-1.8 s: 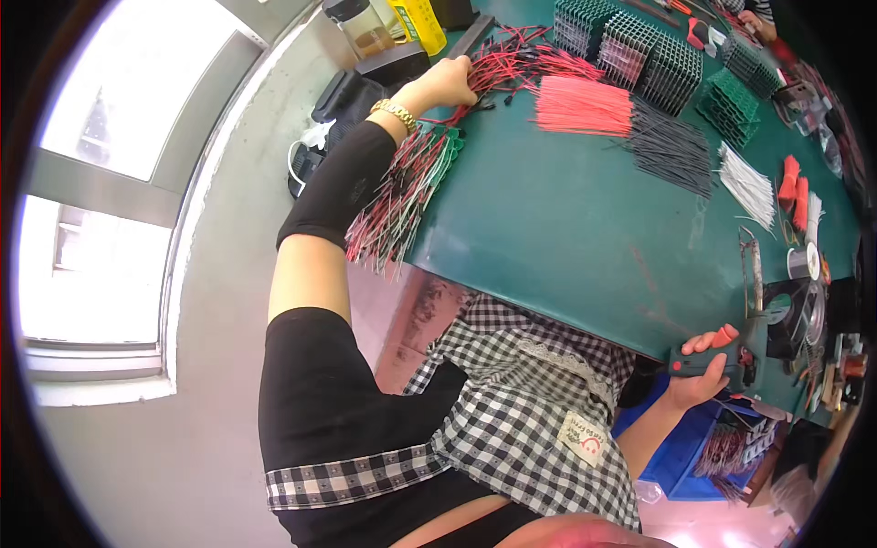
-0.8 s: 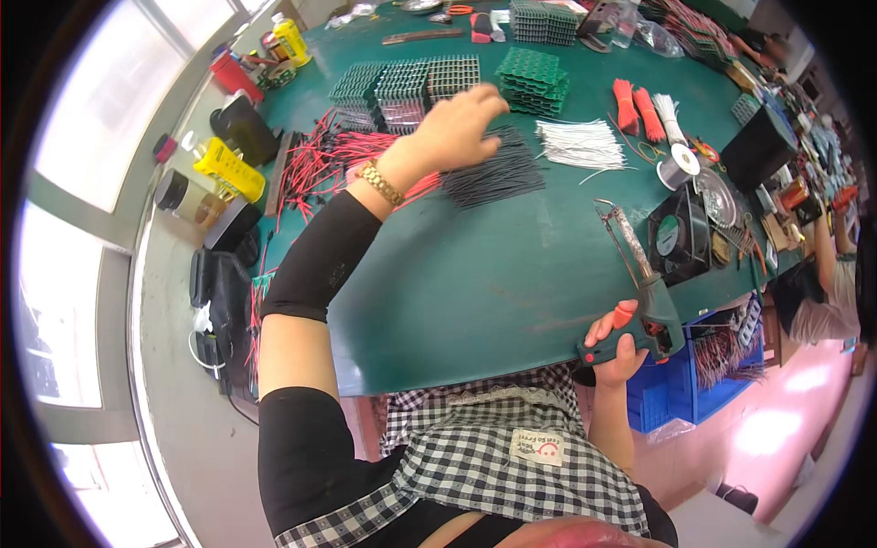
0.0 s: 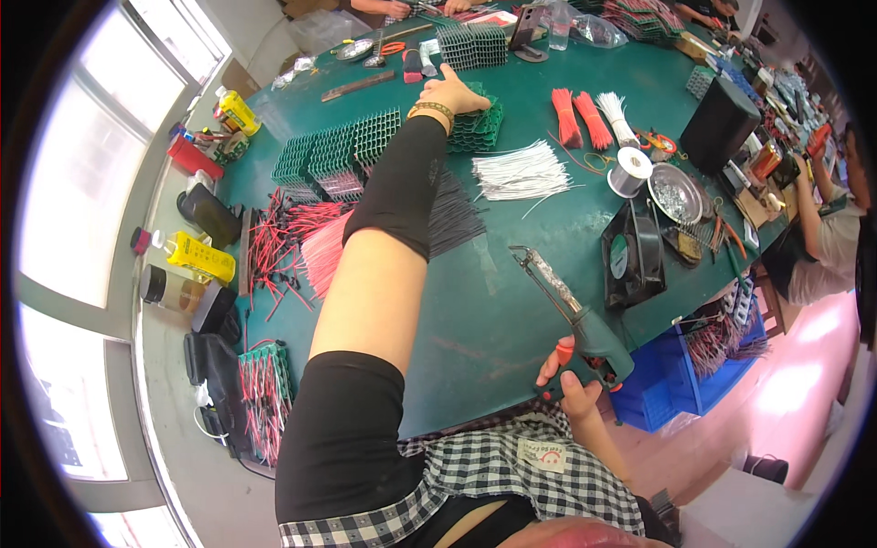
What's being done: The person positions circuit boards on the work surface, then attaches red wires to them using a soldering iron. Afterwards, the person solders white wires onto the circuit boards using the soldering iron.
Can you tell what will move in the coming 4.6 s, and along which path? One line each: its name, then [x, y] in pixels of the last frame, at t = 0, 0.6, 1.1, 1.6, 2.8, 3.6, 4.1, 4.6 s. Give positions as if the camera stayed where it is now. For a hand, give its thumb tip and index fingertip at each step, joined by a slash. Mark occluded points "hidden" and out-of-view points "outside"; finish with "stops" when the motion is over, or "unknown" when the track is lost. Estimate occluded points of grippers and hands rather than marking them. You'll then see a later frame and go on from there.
green soldering gun with orange trigger: [589, 329] [610, 335] [599, 327] [600, 322] [597, 333] [598, 329] [594, 322] [592, 303]
green circuit board panel: hidden [471, 265] [414, 313] [412, 317] [412, 308] [437, 291] [453, 292] [453, 292]
green circuit board panel: [470, 104] [464, 275] [401, 366] [408, 388] [395, 375] [478, 363] [490, 357] [490, 357]
left hand: [485, 107]/[437, 69] [468, 309]/[435, 217] [420, 393]/[379, 341] [441, 405]/[414, 354] [392, 425]/[387, 350] [497, 392]/[472, 333] outside outside
right hand: [565, 374]/[565, 339] [577, 384]/[576, 340] [572, 379]/[568, 335] [574, 373]/[572, 331] [568, 383]/[568, 337] [571, 378]/[570, 336] [569, 369]/[565, 334] [571, 348]/[569, 321]

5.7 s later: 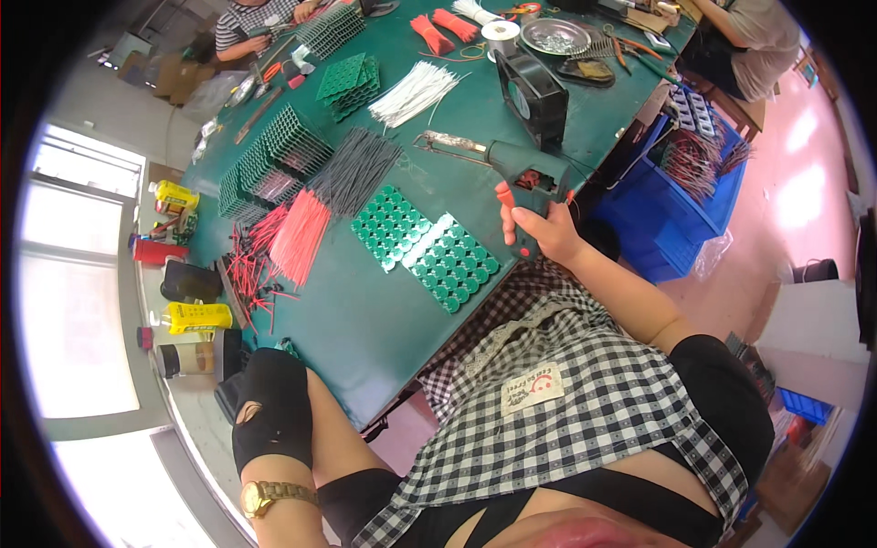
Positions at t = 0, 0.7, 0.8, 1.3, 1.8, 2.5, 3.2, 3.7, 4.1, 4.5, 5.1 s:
small bunch of red wires: hidden hidden hidden hidden hidden hidden hidden hidden hidden [289, 267] [317, 296]
left hand: outside outside outside outside outside outside outside/[387, 544] [283, 216]/[279, 212] [283, 221]/[281, 221] [287, 254]/[288, 248] [323, 273]/[319, 269]
right hand: [515, 213]/[501, 191] [511, 210]/[500, 186] [515, 207]/[506, 183] [519, 206]/[506, 178] [522, 204]/[506, 176] [523, 186]/[507, 164] [520, 201]/[506, 174] [511, 219]/[497, 189] [514, 227]/[498, 196] [513, 223]/[498, 195] [504, 218]/[491, 193]

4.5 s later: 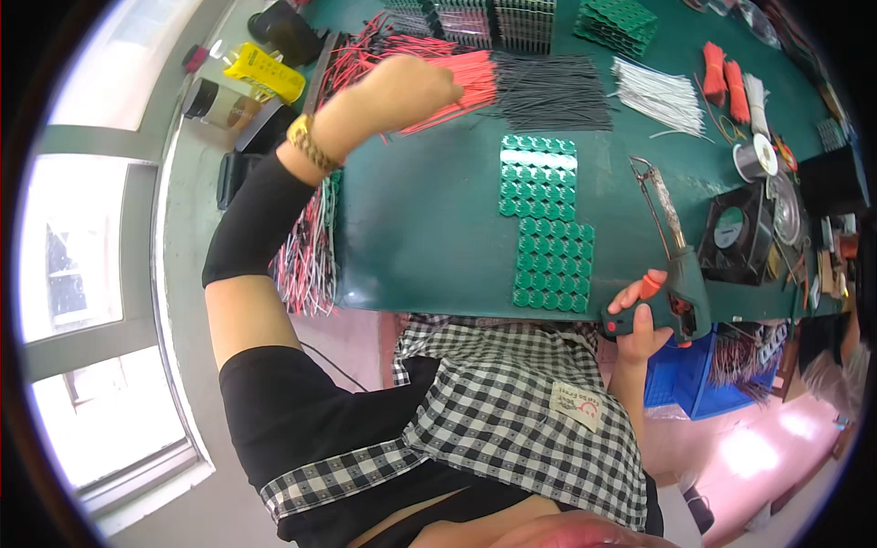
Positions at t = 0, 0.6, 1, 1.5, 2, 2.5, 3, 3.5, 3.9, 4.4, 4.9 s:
green soldering gun with orange trigger: [685, 267] [680, 252] [661, 224] [621, 193] [616, 244] [606, 248] [616, 237] [632, 232] [608, 250] [604, 255] [614, 249]
small bunch of red wires: [425, 112] [429, 167] [459, 144] [473, 153] [472, 168] [469, 166] [468, 163] [466, 158] [467, 169] stops
left hand: [435, 101]/[441, 96] [455, 154]/[456, 146] [485, 140]/[496, 124] [493, 159]/[493, 156] [497, 164]/[492, 161] [493, 162]/[491, 158] [495, 161]/[492, 157] [494, 158]/[487, 154] [493, 171]/[491, 166] [494, 163]/[489, 160] [493, 162]/[489, 158]
right hand: [641, 306]/[652, 270] [642, 296]/[650, 263] [626, 280]/[630, 245] [595, 249]/[597, 212] [578, 293]/[581, 271] [570, 297]/[578, 274] [576, 286]/[580, 278] [593, 289]/[604, 246] [575, 293]/[577, 294] [570, 303]/[575, 303] [574, 298]/[577, 286]

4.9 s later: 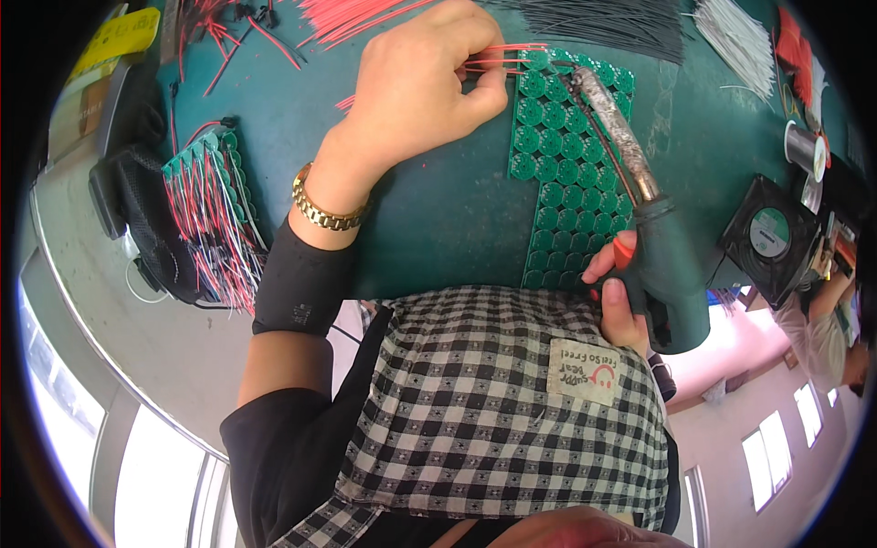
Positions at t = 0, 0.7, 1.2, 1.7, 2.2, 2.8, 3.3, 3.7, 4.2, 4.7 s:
green soldering gun with orange trigger: [658, 223] [652, 242] [647, 228] [641, 224] [669, 227] [644, 226] [635, 221] [627, 217] [626, 216] [640, 234]
small bunch of red wires: [441, 68] [459, 93] [462, 90] [458, 91] [460, 77] [429, 16] [458, 84] [461, 86] [460, 81] [458, 79]
left hand: [494, 64]/[488, 59] [518, 91]/[510, 83] [513, 89]/[508, 79] [514, 87]/[511, 77] [517, 77]/[510, 69] [476, 35]/[485, 22] [504, 79]/[496, 71] [514, 87]/[510, 80] [517, 87]/[513, 80] [517, 87]/[506, 83]
right hand: [597, 278]/[602, 259] [599, 299]/[615, 246] [597, 293]/[609, 252] [593, 288]/[601, 258] [616, 283]/[631, 232] [595, 282]/[613, 235] [585, 275]/[599, 232] [581, 271]/[581, 261] [578, 270]/[586, 247] [590, 280]/[606, 237]

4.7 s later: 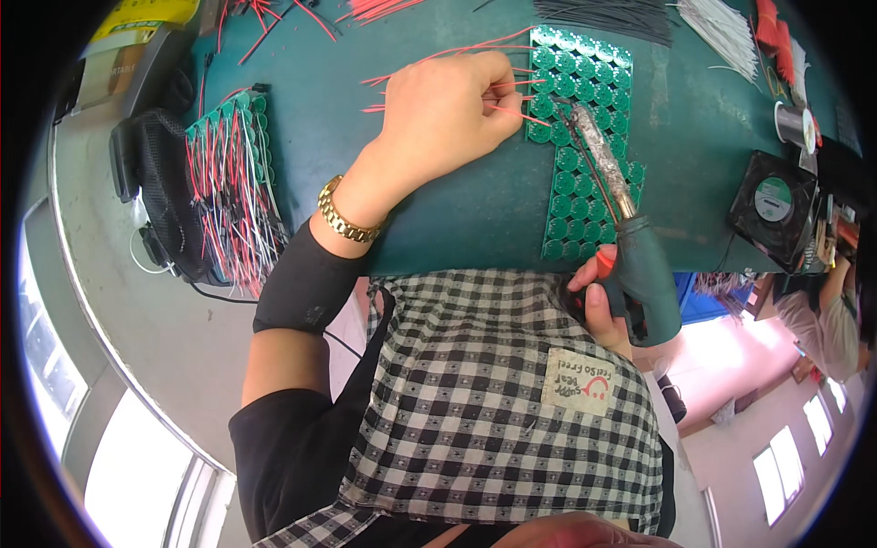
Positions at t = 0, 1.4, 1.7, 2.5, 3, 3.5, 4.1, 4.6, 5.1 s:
green soldering gun with orange trigger: [636, 238] [612, 235] [613, 232] [661, 252] [641, 244] [643, 273] [621, 267] [619, 268] [646, 276]
small bunch of red wires: [452, 93] [460, 105] [460, 103] [444, 98] [440, 97] [423, 88] [448, 130] stops
left hand: [507, 99]/[496, 96] [498, 113]/[493, 108] [499, 110]/[492, 103] [483, 105]/[479, 98] [480, 94]/[476, 83] [480, 83]/[481, 77] [517, 136]/[511, 127] stops
right hand: [587, 290]/[601, 244] [571, 299]/[578, 256] [573, 292]/[577, 269] [606, 300]/[623, 254] [591, 296]/[607, 248] [593, 304]/[610, 266] [587, 313]/[594, 275] [578, 309]/[588, 280] [601, 313]/[616, 277]

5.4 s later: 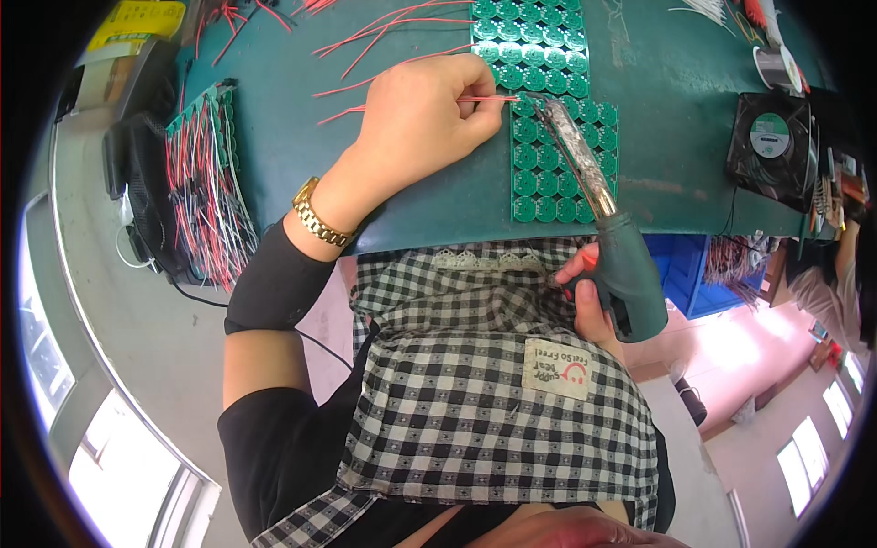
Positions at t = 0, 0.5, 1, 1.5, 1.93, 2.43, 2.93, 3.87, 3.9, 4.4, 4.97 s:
green soldering gun with orange trigger: [617, 234] [625, 241] [631, 244] [633, 247] [620, 256] [606, 260] [627, 262] [636, 238] [635, 236] [622, 242] [627, 237]
small bunch of red wires: [418, 104] [414, 104] [416, 100] [408, 108] [422, 111] [415, 128] [414, 126] [418, 143] [418, 143] [418, 143] hidden
left hand: [494, 104]/[480, 97] [495, 103]/[480, 94] [492, 100]/[479, 92] [487, 106]/[471, 97] [475, 114]/[464, 95] [477, 134]/[469, 130] [477, 131]/[469, 127] [413, 13]/outside outside outside [485, 107]/[477, 105]
right hand: [578, 282]/[584, 252] [580, 285]/[589, 253] [580, 287]/[592, 248] [585, 292]/[597, 252] [583, 298]/[591, 258] [571, 304]/[576, 272] [580, 307]/[592, 264] [593, 292]/[603, 247] [593, 287]/[602, 242] [584, 286]/[590, 244] [588, 282]/[597, 235]

